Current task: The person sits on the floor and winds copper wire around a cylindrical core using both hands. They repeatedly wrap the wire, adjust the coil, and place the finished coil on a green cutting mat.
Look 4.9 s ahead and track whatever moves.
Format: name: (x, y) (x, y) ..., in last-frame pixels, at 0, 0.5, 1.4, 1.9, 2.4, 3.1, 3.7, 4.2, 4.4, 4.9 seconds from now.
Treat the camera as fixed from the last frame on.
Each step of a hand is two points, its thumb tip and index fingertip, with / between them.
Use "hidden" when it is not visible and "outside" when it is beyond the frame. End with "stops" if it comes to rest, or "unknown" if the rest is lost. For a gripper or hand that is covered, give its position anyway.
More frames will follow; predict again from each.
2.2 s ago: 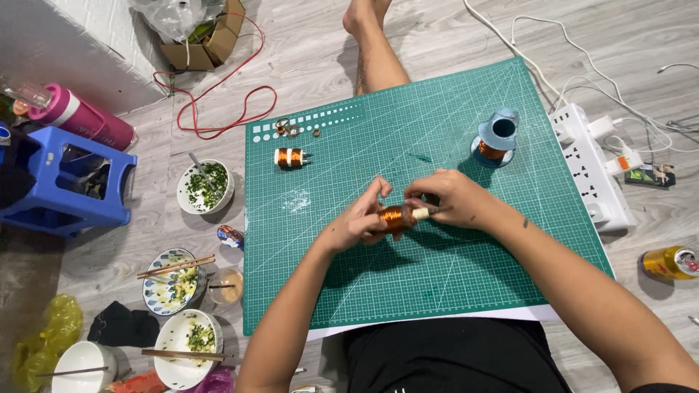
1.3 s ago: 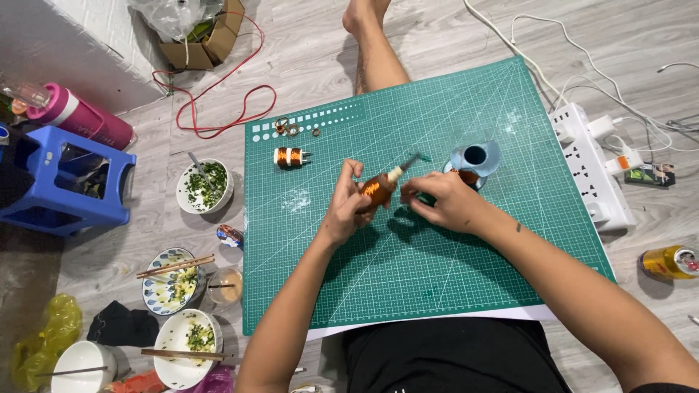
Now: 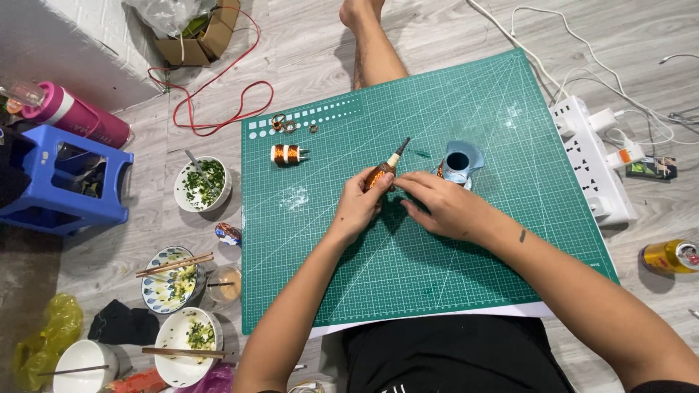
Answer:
copper-wound cylindrical core: (379, 176) (367, 172) (318, 153) (199, 166) (292, 150) (380, 194) (399, 210) (379, 204) (400, 230) (379, 179)
blue spool of copper wire: (458, 166) (458, 166) (436, 190) (486, 150) (507, 132) stops
left hand: (389, 176)/(392, 176) (374, 170)/(381, 170) (322, 140)/(334, 154) (187, 152)/(200, 156) (293, 142)/(304, 141) (401, 210)/(392, 170) (402, 224)/(393, 195) (369, 201)/(373, 178) (385, 225)/(394, 201) (373, 179)/(365, 163)
right hand: (404, 202)/(394, 184) (403, 216)/(412, 221) (416, 194)/(445, 189) (467, 136)/(498, 155) (441, 153)/(452, 133) (414, 185)/(408, 182) (416, 200)/(412, 199) (411, 208)/(405, 199) (415, 191)/(412, 187) (408, 208)/(408, 206)

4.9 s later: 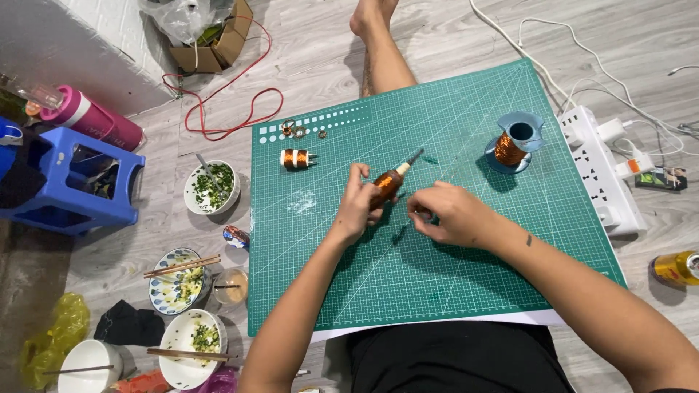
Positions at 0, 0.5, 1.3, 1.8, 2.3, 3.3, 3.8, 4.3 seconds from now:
copper-wound cylindrical core: (386, 186) (416, 236) (386, 190) (406, 242) (403, 224) (384, 190) (384, 190) (386, 199)
left hand: (380, 185)/(373, 170) (402, 231)/(408, 208) (377, 189)/(370, 171) (396, 238)/(403, 216) (400, 221)/(398, 205) (387, 180)/(394, 183) (390, 179)/(394, 187) (399, 200)/(400, 187)
right hand: (414, 215)/(414, 212) (426, 195)/(426, 194) (417, 201)/(411, 200) (421, 209)/(424, 206) (410, 220)/(418, 217) (401, 208)/(396, 190) (402, 212)/(397, 190) (406, 212)/(405, 195)

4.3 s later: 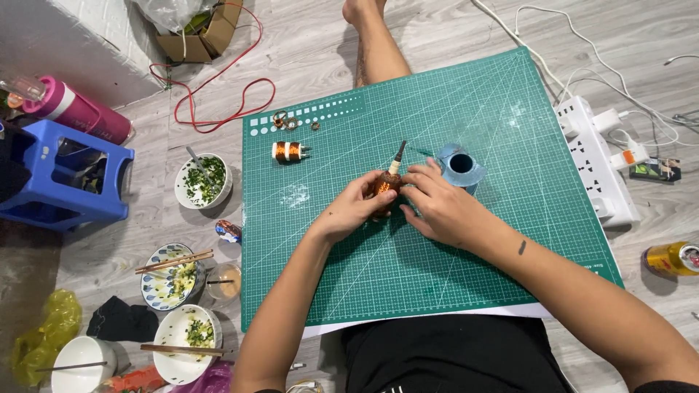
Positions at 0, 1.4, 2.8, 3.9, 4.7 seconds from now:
copper-wound cylindrical core: (383, 192) (176, 173) (402, 189) (398, 208) (410, 205)
blue spool of copper wire: (460, 170) (521, 109) (529, 117) stops
left hand: (396, 193)/(398, 180) (162, 165)/(173, 153) (405, 192)/(404, 170) (382, 224)/(385, 194) (397, 215)/(393, 192)
right hand: (403, 205)/(402, 188) (480, 121)/(506, 66) (418, 176)/(414, 173) (405, 192)/(396, 190) (415, 183)/(407, 182)

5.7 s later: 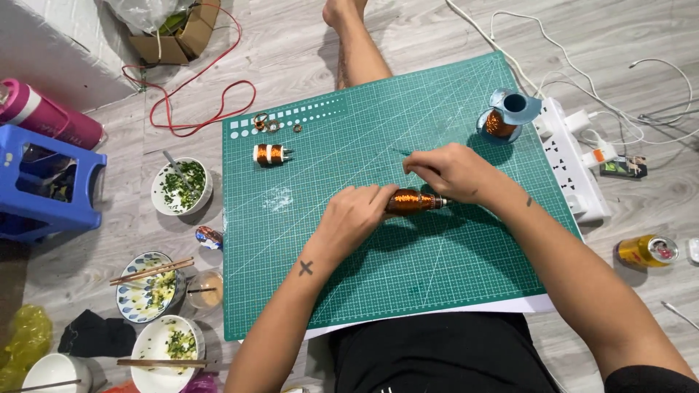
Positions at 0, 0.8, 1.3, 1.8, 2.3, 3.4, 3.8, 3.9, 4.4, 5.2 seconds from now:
copper-wound cylindrical core: (407, 202) (407, 210) (368, 165) (402, 207) (368, 163) (398, 196) (380, 166) (380, 163) (384, 169) (385, 171)
left hand: (388, 207)/(390, 185) (363, 195)/(367, 185) (362, 194)/(364, 180) (385, 212)/(387, 193) (377, 179)/(366, 153) (393, 212)/(398, 178) (387, 180)/(376, 162) (388, 176)/(373, 161) (388, 184)/(370, 159) (388, 187)/(370, 161)
right hand: (415, 166)/(408, 170) (415, 177)/(406, 177) (398, 184)/(390, 185) (409, 172)/(408, 176) (398, 188)/(389, 184) (420, 186)/(410, 177) (404, 190)/(403, 179) (404, 192)/(403, 181) (402, 202)/(401, 185) (402, 202)/(401, 185)

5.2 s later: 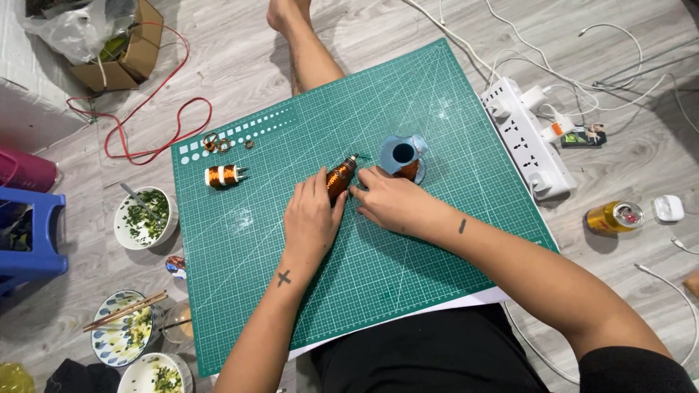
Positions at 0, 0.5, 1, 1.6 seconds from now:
left hand: (346, 194)/(323, 170) (346, 191)/(329, 169) (348, 195)/(329, 159) (307, 192)/(328, 208)
right hand: (362, 207)/(359, 189) (362, 208)/(357, 189) (363, 211)/(360, 191) (350, 208)/(363, 217)

